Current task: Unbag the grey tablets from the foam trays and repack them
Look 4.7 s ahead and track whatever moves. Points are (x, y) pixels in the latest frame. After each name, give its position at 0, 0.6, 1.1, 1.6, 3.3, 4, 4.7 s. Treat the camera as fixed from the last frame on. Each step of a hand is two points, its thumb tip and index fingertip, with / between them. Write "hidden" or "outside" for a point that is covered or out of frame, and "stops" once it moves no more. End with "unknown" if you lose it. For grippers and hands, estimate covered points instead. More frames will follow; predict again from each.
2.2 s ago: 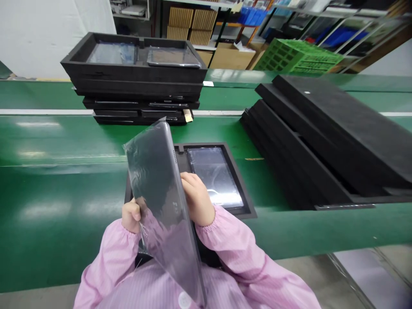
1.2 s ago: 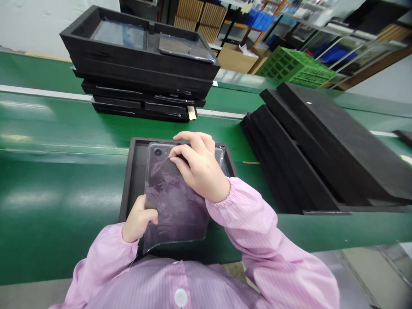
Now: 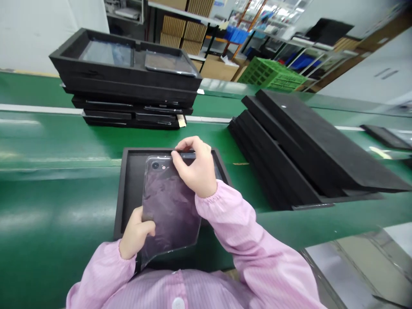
grey tablet in clear plastic bag: (171, 206) (154, 194) (151, 189) (151, 192) (144, 189) (153, 188) (153, 192)
black foam tray lid: (322, 137) (322, 137) (322, 137) (322, 137) hidden (134, 58) (138, 56)
left hand: (151, 228)/(149, 225) (137, 207)/(134, 199) (134, 206)/(131, 199) (136, 205)/(132, 200) (134, 204)/(130, 200) (137, 203)/(134, 197) (136, 205)/(134, 198)
right hand: (176, 153)/(181, 151) (171, 78)/(179, 71) (175, 76)/(182, 74) (173, 73)/(177, 72) unknown

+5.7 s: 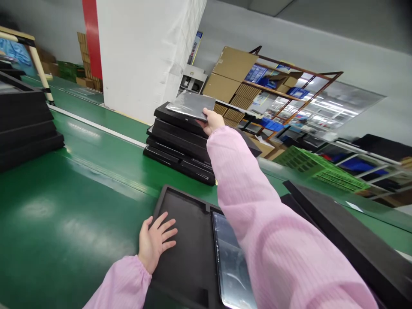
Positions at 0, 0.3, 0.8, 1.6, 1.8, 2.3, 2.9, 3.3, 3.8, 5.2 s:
grey tablet in clear plastic bag: (191, 106) (190, 114) (186, 115) (184, 113) (185, 112) (184, 112) (188, 111) stops
black foam tray holding one tablet: (207, 253) (207, 253) (207, 253) (207, 253) (207, 253) (207, 253) (207, 253) (207, 253) (199, 263) (262, 194)
left hand: (152, 217)/(165, 213) (154, 218)/(166, 214) (156, 220)/(170, 217) (159, 222)/(168, 218) (159, 222)/(167, 217) (157, 221)/(166, 217) (157, 221)/(166, 216) (163, 224)/(165, 217) (152, 215)/(141, 200) (187, 225)/(181, 219)
right hand: (203, 107)/(201, 109) (194, 113)/(205, 104) (189, 122)/(196, 120) (195, 123)/(194, 122) (190, 120)/(198, 117) (183, 127)/(189, 119) (203, 131)/(211, 113) (264, 270)/(265, 260) outside (246, 207)/(253, 211)

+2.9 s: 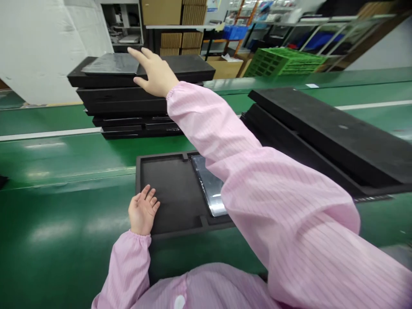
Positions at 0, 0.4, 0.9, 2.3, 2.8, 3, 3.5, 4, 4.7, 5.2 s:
black foam tray holding one tablet: (192, 191) (192, 191) (183, 204) (227, 118) (222, 121) (218, 119) (217, 119) (213, 120) stops
black foam tray lid: (332, 133) (332, 133) (332, 133) (332, 133) (332, 133) (332, 133) (332, 133) (332, 133) (356, 123) (365, 115)
left hand: (142, 194)/(148, 186) (144, 195)/(146, 188) (137, 192)/(123, 185) (172, 182)/(169, 178) stops
right hand: (137, 81)/(132, 50) (242, 180)/(243, 171) (245, 217)/(236, 211) (221, 137)/(228, 137) (219, 140)/(218, 142) (217, 136)/(216, 138) (217, 137)/(214, 142) (326, 159)/(335, 156) (378, 171)/(399, 162) (405, 162)/outside

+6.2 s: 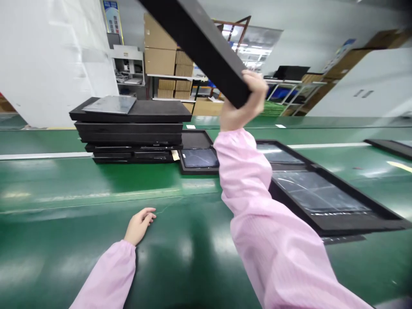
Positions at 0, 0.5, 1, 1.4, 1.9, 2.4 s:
black foam tray lid: (196, 43) (140, 101) (135, 102) (127, 104) (128, 100) (127, 97)
right hand: (237, 86)/(237, 76) (191, 114)/(190, 102) (193, 115)/(190, 102) (190, 113)/(188, 103) (169, 108)/(176, 103) (231, 154)/(243, 140)

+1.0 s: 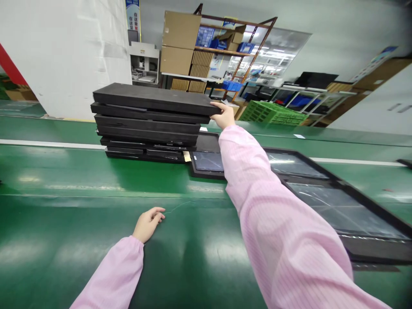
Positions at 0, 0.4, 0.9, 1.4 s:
black foam tray lid: (154, 99) (146, 100) (148, 96) (148, 94)
right hand: (211, 117)/(209, 103) (209, 115)/(207, 103) (188, 108)/(195, 103) (252, 161)/(267, 147)

